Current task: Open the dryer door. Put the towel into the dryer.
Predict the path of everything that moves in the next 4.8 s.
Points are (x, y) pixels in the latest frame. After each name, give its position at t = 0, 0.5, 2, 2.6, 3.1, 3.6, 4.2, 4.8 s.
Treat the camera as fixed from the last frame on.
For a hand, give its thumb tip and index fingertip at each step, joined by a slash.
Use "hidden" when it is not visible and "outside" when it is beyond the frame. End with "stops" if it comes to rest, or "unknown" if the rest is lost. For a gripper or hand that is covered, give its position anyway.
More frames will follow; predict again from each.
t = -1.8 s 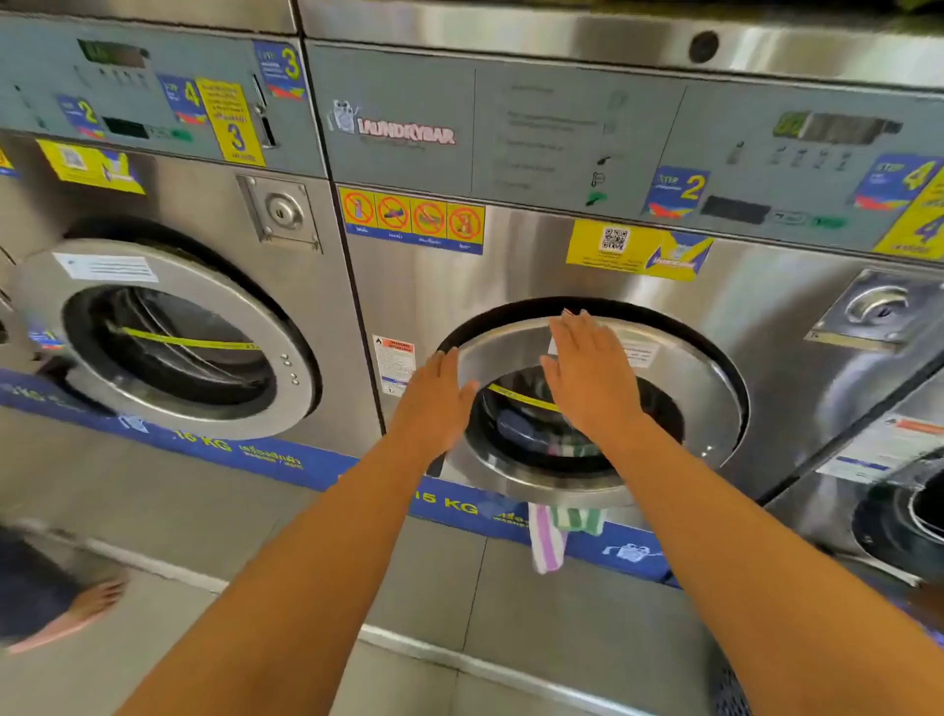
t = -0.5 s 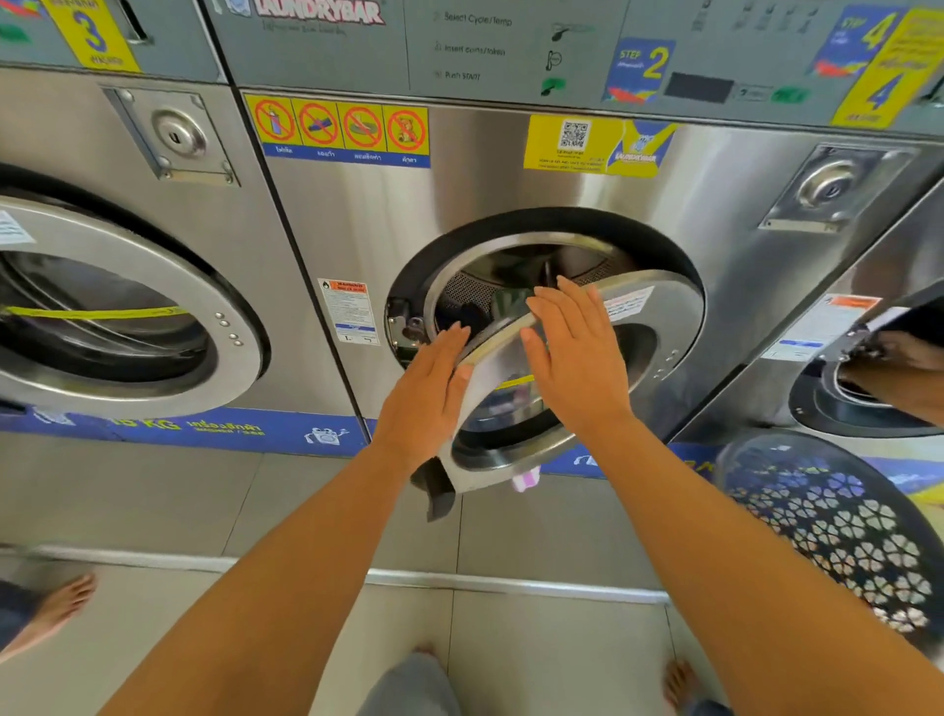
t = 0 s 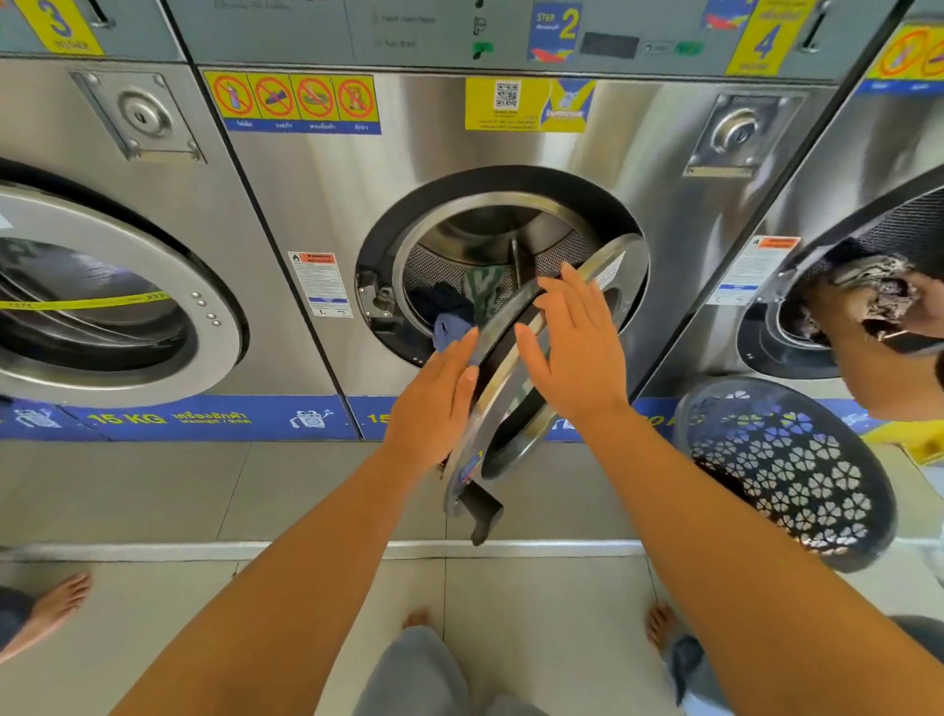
round steel dryer door with glass window: (537, 375) (620, 426) (726, 419) (735, 420) (703, 455) stops
left hand: (473, 368)/(472, 328) (601, 388)/(602, 341) (710, 399)/(734, 351) (691, 388)/(702, 339) (494, 384)/(485, 352) (470, 360)/(466, 330) (469, 361)/(474, 326) (446, 329)/(457, 311)
right hand: (523, 322)/(537, 303) (660, 386)/(670, 327) (782, 389)/(847, 340) (773, 379)/(839, 335) (556, 380)/(570, 356) (498, 362)/(509, 343) (494, 365)/(497, 332) (498, 355)/(499, 336)

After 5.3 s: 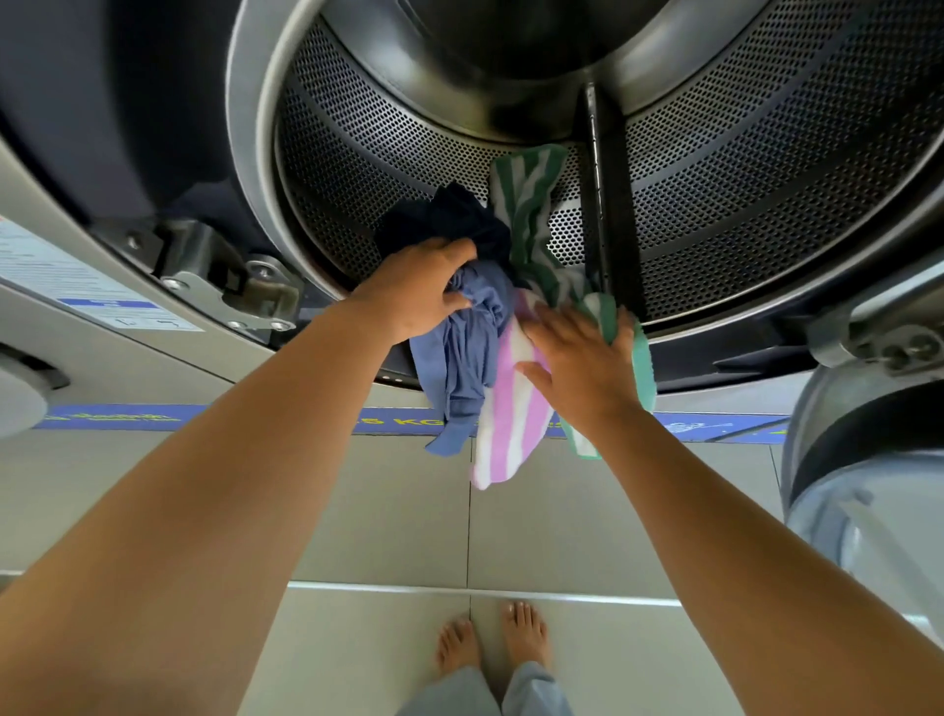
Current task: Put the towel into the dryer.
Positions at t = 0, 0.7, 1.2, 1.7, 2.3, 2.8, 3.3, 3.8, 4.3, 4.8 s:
dark blue garment: (460, 295) (464, 200) (411, 198) stops
pink and white striped towel: (510, 396) (510, 396) (528, 391) (524, 396) (469, 168) (476, 223) (464, 225) (464, 225) (477, 229) (450, 209)
green and white striped towel: (572, 301) (572, 301) (572, 301) (572, 301) (572, 301) (576, 324) (580, 313) (586, 215) (587, 205) (595, 222)
left hand: (466, 294)/(465, 255) (456, 205)/(424, 156) (538, 375)/(536, 299) (524, 340)/(528, 296) (402, 87)/(321, 48) (497, 288)/(490, 243) (598, 321)/(564, 239) (559, 202)/(536, 177) (534, 293)/(523, 206) (426, 207)/(421, 190)
right hand: (523, 363)/(530, 321) (533, 363)/(536, 326) (566, 364)/(593, 294) (580, 362)/(590, 307) (578, 358)/(589, 313) (584, 362)/(587, 322) (598, 246)/(629, 218) (648, 161)/(628, 122) (550, 261)/(563, 172) (567, 266)/(580, 196)

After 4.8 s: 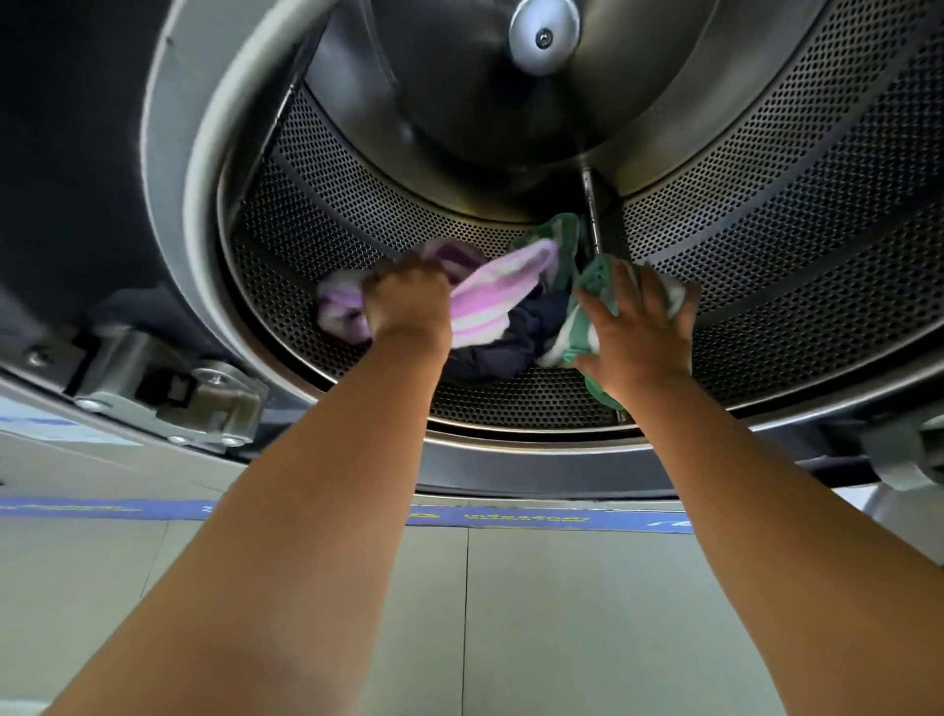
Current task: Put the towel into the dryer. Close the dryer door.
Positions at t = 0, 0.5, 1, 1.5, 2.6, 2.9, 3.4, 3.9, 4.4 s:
dark blue garment: (509, 340) (509, 340) (465, 307) (467, 284) (508, 283) stops
pink and white striped towel: (443, 295) (395, 314) (352, 301) (360, 300) (462, 344) (466, 344) (467, 358) (452, 354) (452, 354)
green and white striped towel: (597, 303) (625, 281) (611, 302) (611, 302) (646, 225) (639, 282) (651, 295) (666, 295) (666, 295)
left hand: (417, 291)/(413, 274) (484, 356)/(470, 265) (413, 340)/(390, 280) (419, 358)/(364, 295) (513, 385)/(478, 344) (521, 351)/(512, 292) (512, 369)/(477, 340) (522, 366)/(484, 311) outside/(489, 593)
right hand: (571, 352)/(583, 280) (522, 331)/(541, 258) (485, 382)/(475, 299) (477, 296)/(469, 275) (692, 224)/(742, 175) (609, 307)/(643, 285) (617, 316)/(646, 328) (599, 378)/(621, 327) unknown

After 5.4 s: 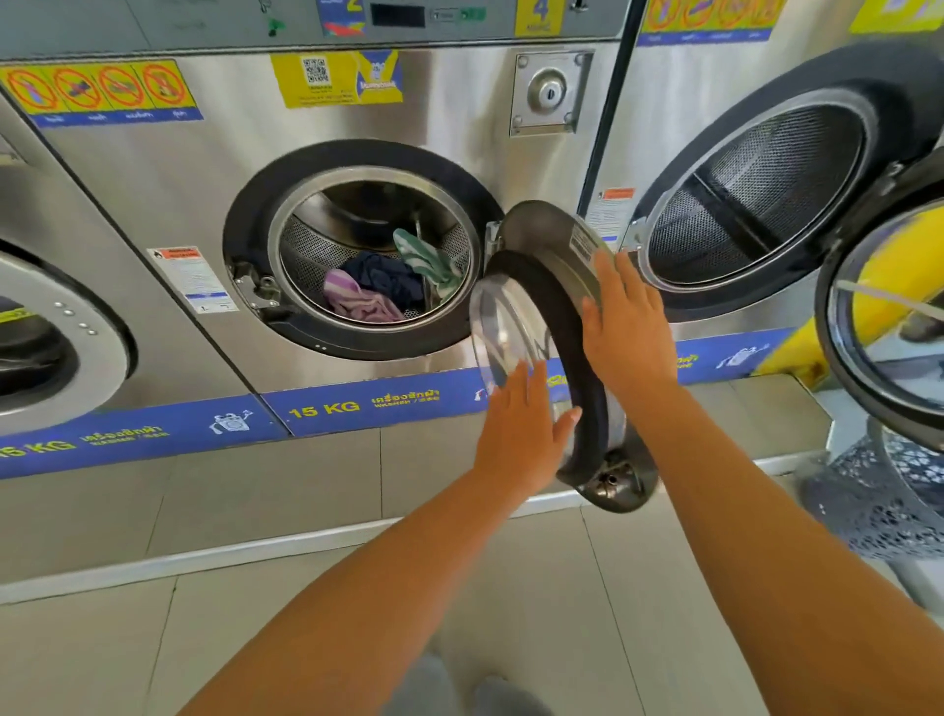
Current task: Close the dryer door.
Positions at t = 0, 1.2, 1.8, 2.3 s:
round steel dryer door with glass window: (561, 357) (393, 304) (347, 240) (346, 229)
left hand: (581, 404)/(537, 359) (330, 339)/(283, 290) (274, 235)/(228, 205) (286, 234)/(241, 203)
right hand: (591, 301)/(606, 252) (347, 260)/(348, 215) (306, 202)/(310, 154) (301, 189)/(310, 139)

